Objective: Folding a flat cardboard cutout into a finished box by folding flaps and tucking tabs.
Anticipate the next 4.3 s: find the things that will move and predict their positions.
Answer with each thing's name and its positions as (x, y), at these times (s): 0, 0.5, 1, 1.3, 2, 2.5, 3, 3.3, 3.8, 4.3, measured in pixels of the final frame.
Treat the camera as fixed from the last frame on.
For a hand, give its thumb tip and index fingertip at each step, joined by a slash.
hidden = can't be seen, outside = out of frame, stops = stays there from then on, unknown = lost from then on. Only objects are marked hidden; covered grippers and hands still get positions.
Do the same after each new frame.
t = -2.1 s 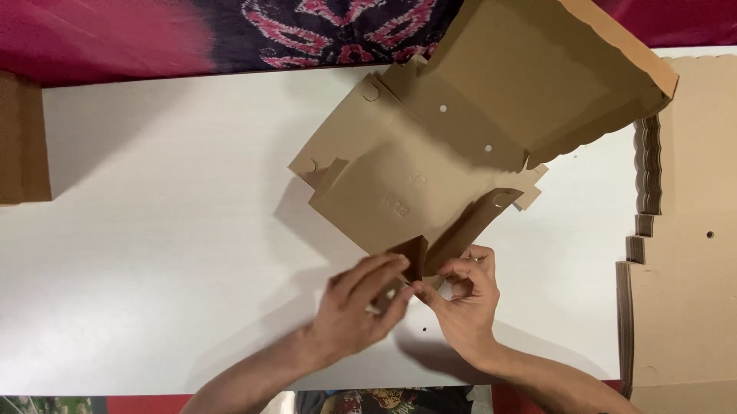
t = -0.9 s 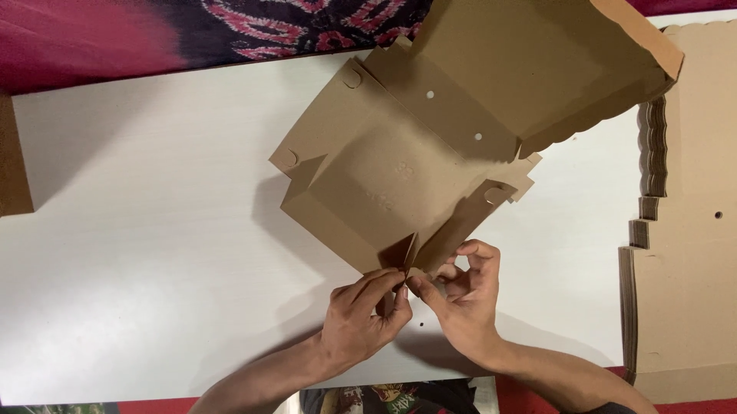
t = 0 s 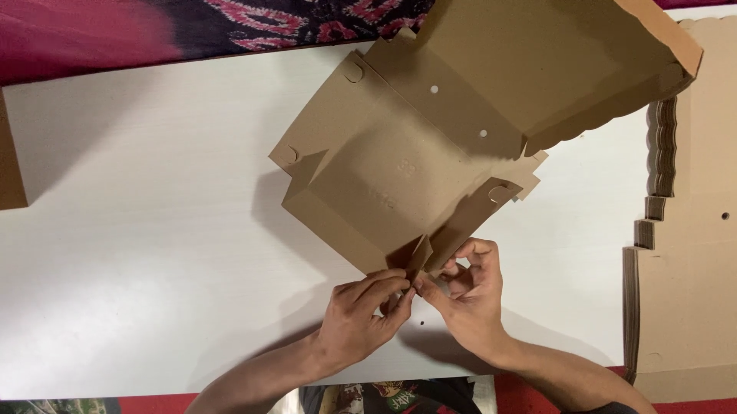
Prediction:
left hand: (409, 289)/(403, 290) (415, 291)/(404, 289) (414, 288)/(406, 288) (413, 288)/(405, 286) (413, 289)/(405, 288) (408, 274)/(394, 270) (409, 271)/(408, 272) (404, 268)/(402, 279) (404, 274)/(398, 280) (404, 268)/(393, 284)
right hand: (419, 280)/(458, 261) (431, 282)/(455, 261) (431, 280)/(459, 257) (431, 280)/(458, 258) (431, 280)/(456, 259) (432, 278)/(450, 260) (427, 280)/(445, 263) (426, 279)/(443, 264) (428, 277)/(432, 277) (429, 280)/(420, 287)

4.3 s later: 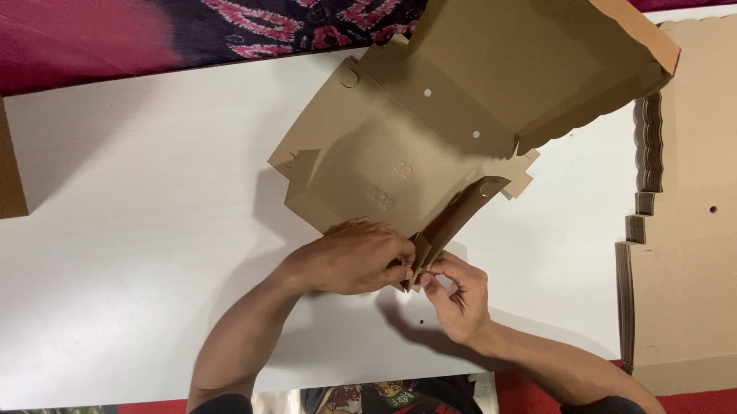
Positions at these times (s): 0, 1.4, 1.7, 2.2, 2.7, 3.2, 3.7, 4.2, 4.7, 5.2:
left hand: (401, 265)/(390, 280) (406, 268)/(391, 282) (407, 269)/(391, 282) (409, 272)/(391, 281) (407, 267)/(392, 277) (414, 267)/(402, 276) (411, 264)/(409, 272) (417, 262)/(409, 267) (416, 265)/(406, 274) (418, 272)/(407, 282)

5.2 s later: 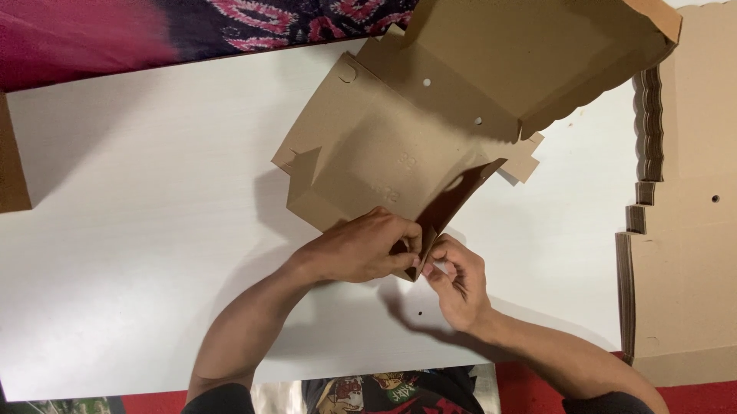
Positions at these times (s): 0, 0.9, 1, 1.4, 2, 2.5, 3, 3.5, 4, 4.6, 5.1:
left hand: (414, 262)/(404, 272) (415, 256)/(412, 264) (416, 257)/(412, 264) (418, 258)/(415, 262) (417, 256)/(413, 260) (409, 257)/(418, 244) (410, 261)/(427, 241) (417, 261)/(433, 242) (385, 202)/(395, 184) (311, 202)/(289, 178) (315, 200)/(304, 180)
right hand: (427, 261)/(428, 273) (427, 260)/(426, 269) (428, 260)/(428, 270) (428, 261)/(430, 271) (427, 262)/(430, 270) (426, 261)/(429, 271) (426, 261)/(431, 271) (433, 261)/(439, 273) (440, 272)/(447, 284) (381, 318)/(393, 285) (378, 293)/(386, 268)

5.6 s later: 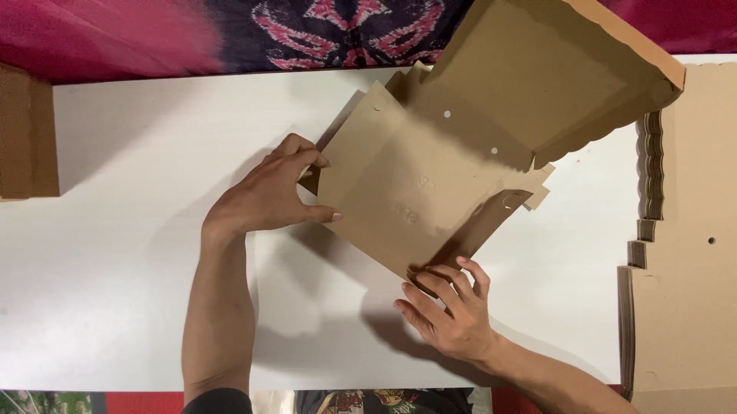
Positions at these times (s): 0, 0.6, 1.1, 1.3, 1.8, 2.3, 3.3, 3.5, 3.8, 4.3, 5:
brown cardboard pizza box: (462, 145) (452, 150) (421, 158) (398, 158) (357, 158) (354, 161) (371, 152) stops
left hand: (338, 218)/(330, 174) (334, 224)/(314, 220) (328, 255)/(302, 264) (327, 270)/(304, 277) (344, 289)/(320, 295) (376, 310)/(352, 306) (416, 297)/(412, 288) (414, 299)/(408, 288) (411, 297)/(404, 288) (410, 303)/(370, 294) (418, 295)/(398, 279)
right hand: (397, 298)/(405, 289) (403, 300)/(417, 303) (413, 295)/(425, 307) (411, 291)/(426, 304) (426, 271)/(435, 279) (423, 289)/(411, 283) (422, 258)/(424, 262) (419, 255)/(425, 260) (423, 271)/(427, 267) (437, 273)/(438, 280) (424, 269)/(430, 267)

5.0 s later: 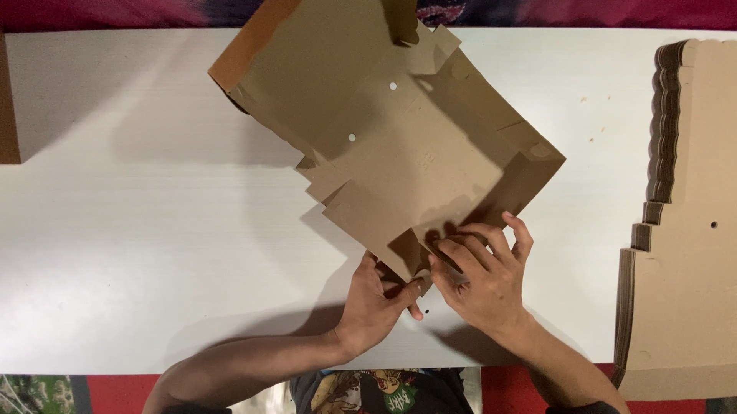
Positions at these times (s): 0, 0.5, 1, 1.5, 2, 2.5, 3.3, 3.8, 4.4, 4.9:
left hand: (429, 280)/(406, 263) (422, 281)/(403, 262) (422, 278)/(403, 259) (426, 277)/(406, 262) (431, 282)/(425, 271) (439, 283)/(435, 279) (442, 276)/(439, 272) (442, 274)/(426, 254) (453, 266)/(437, 249) (448, 271)/(421, 253)
right hand: (436, 253)/(443, 252) (426, 238)/(421, 227) (423, 235)/(415, 228) (459, 280)/(467, 269) (459, 267)/(463, 271) (452, 260)/(455, 264) (451, 260)/(451, 265) (450, 259)/(451, 264) (472, 269)/(453, 263) (479, 273)/(456, 267)

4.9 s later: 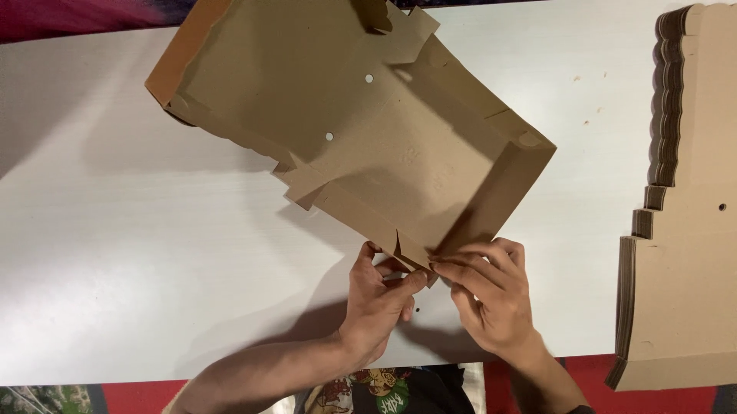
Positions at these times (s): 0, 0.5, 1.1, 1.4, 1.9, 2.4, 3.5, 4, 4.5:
left hand: (429, 272)/(402, 253) (437, 279)/(409, 249) (437, 297)/(436, 271) (422, 293)/(428, 267) (418, 288)/(423, 269) (420, 286)/(424, 270) stops
right hand: (460, 274)/(436, 269) (454, 266)/(443, 270) (458, 266)/(446, 272) (453, 262)/(444, 273) (444, 269)/(450, 261) (444, 266)/(451, 260) (447, 259)/(457, 260) (446, 258)/(459, 250) (444, 259)/(459, 246)

